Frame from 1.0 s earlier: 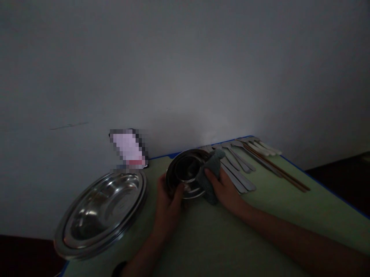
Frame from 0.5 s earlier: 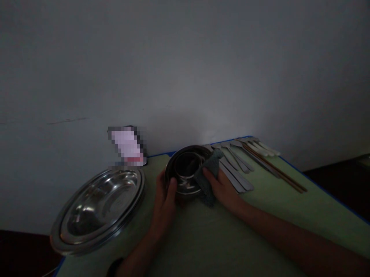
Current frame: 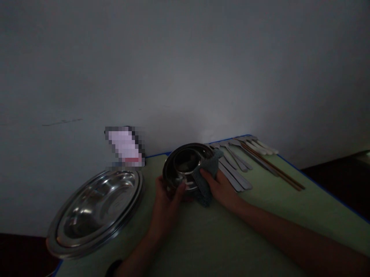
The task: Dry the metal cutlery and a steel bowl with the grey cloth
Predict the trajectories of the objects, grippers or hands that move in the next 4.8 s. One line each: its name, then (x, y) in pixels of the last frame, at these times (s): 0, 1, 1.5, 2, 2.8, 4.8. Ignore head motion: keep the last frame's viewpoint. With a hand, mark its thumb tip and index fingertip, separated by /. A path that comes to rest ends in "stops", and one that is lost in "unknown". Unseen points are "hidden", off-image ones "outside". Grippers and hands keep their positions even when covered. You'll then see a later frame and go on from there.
small steel bowl: (188, 168) (190, 167) (187, 167) (190, 183) (194, 173) (193, 171)
grey cloth: (207, 174) (208, 173) (206, 171) (206, 181) (208, 178) (207, 178)
left hand: (183, 182)/(174, 178) (192, 187)/(191, 187) (186, 184)/(179, 177) (185, 189)/(182, 179) (196, 196)/(189, 188) (188, 184)/(192, 195)

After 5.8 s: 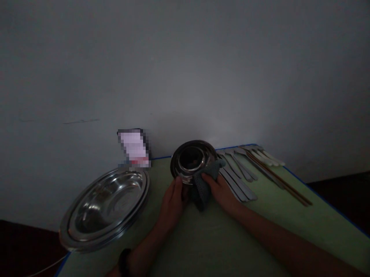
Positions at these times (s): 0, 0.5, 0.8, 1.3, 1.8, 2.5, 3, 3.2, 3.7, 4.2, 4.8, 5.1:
small steel bowl: (194, 162) (199, 167) (202, 165) (199, 165) (195, 167) (196, 173) (201, 162) (196, 167) (193, 180) (193, 177) (191, 176) (187, 179)
grey cloth: (206, 181) (208, 178) (209, 178) (209, 178) (208, 179) (209, 180) (211, 176) (210, 177) (213, 177) (209, 180) (211, 178) (213, 180)
right hand: (202, 173)/(198, 171) (204, 171)/(203, 168) (206, 170)/(203, 166) (206, 169)/(204, 165) (204, 174)/(204, 168) (203, 173)/(201, 168) (208, 169)/(206, 165) (206, 170)/(206, 167) (203, 174)/(201, 169) (203, 172)/(199, 173) (204, 175)/(200, 167) (200, 182)/(200, 164)

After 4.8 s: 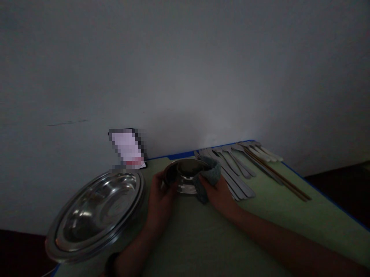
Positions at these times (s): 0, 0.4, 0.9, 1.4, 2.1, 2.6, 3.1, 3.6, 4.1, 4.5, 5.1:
small steel bowl: (187, 176) (183, 179) (183, 175) (187, 176) (187, 176) (183, 172) (186, 175) (183, 179) (185, 184) (184, 188) (184, 188)
grey cloth: (208, 177) (209, 179) (207, 175) (213, 172) (210, 173) (208, 174) (209, 172) (205, 177) (205, 180) (204, 183) (202, 184)
left hand: (178, 181)/(171, 171) (178, 183)/(178, 172) (180, 181)/(179, 177) (179, 179)/(176, 171) (180, 182)/(177, 172) (174, 178)/(174, 171) (171, 177)/(173, 170) (173, 178)/(169, 166) (173, 182)/(172, 168) (175, 183)/(177, 168) (172, 183)/(173, 171)
right hand: (200, 175)/(197, 166) (196, 182)/(196, 163) (196, 176)/(192, 172) (200, 171)/(195, 170) (201, 171)/(198, 169) (196, 175)/(195, 165) (200, 172)/(198, 166) (197, 175)/(194, 172) (198, 174)/(195, 170) (196, 171)/(193, 173) (196, 177)/(194, 173)

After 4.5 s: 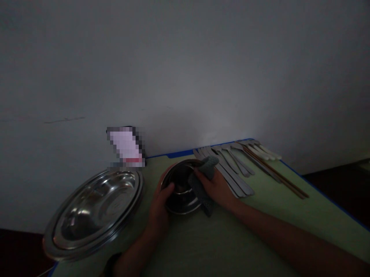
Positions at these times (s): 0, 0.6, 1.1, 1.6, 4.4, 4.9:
small steel bowl: (183, 186) (183, 186) (181, 186) (187, 185) (191, 202) (187, 192)
grey cloth: (203, 181) (201, 182) (202, 181) (203, 171) (199, 171) (200, 168)
left hand: (174, 181)/(176, 166) (171, 181)/(172, 169) (167, 182)/(169, 173) (182, 193)/(178, 171) unknown
right hand: (195, 169)/(192, 171) (195, 175)/(193, 171) (196, 176)/(196, 172) (202, 174)/(201, 164) (197, 177)/(200, 170) (196, 174)/(197, 165)

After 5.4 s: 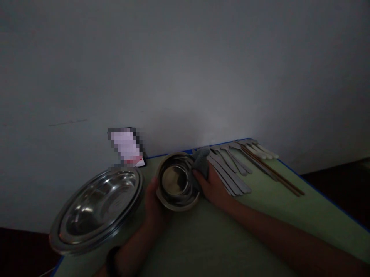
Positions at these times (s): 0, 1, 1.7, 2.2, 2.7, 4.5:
small steel bowl: (179, 182) (187, 186) (180, 183) (177, 188) (180, 182) (189, 190)
grey cloth: (200, 165) (187, 183) (183, 186) (189, 176) (172, 187) (187, 188)
left hand: (158, 175)/(168, 172) (171, 177)/(181, 182) (160, 170)/(177, 169) (158, 170)/(175, 167) (159, 172)/(178, 174) (172, 176)/(187, 173)
right hand: (196, 170)/(196, 163) (178, 198)/(169, 178) (187, 189)/(181, 176) (199, 160)/(196, 156) (181, 203)/(174, 202) (186, 181)/(184, 181)

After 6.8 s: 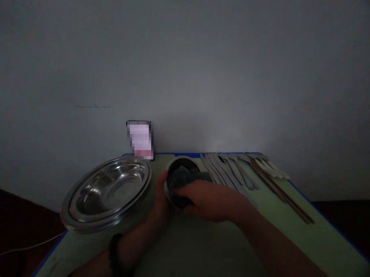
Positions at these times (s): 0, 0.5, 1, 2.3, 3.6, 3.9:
small steel bowl: (183, 182) (179, 185) (188, 190) (188, 190) (187, 188) hidden
grey cloth: (185, 182) (190, 175) (196, 197) (203, 193) (193, 195) (197, 200)
left hand: (168, 171)/(182, 173) (165, 169)/(181, 170) (175, 170)/(189, 175) (175, 169)/(191, 172) (173, 170)/(185, 171) unknown
right hand: (186, 208)/(176, 200) (185, 200)/(175, 186) (198, 195)/(200, 196) (205, 176)/(201, 175) (195, 177)/(187, 173) (199, 184)/(194, 184)

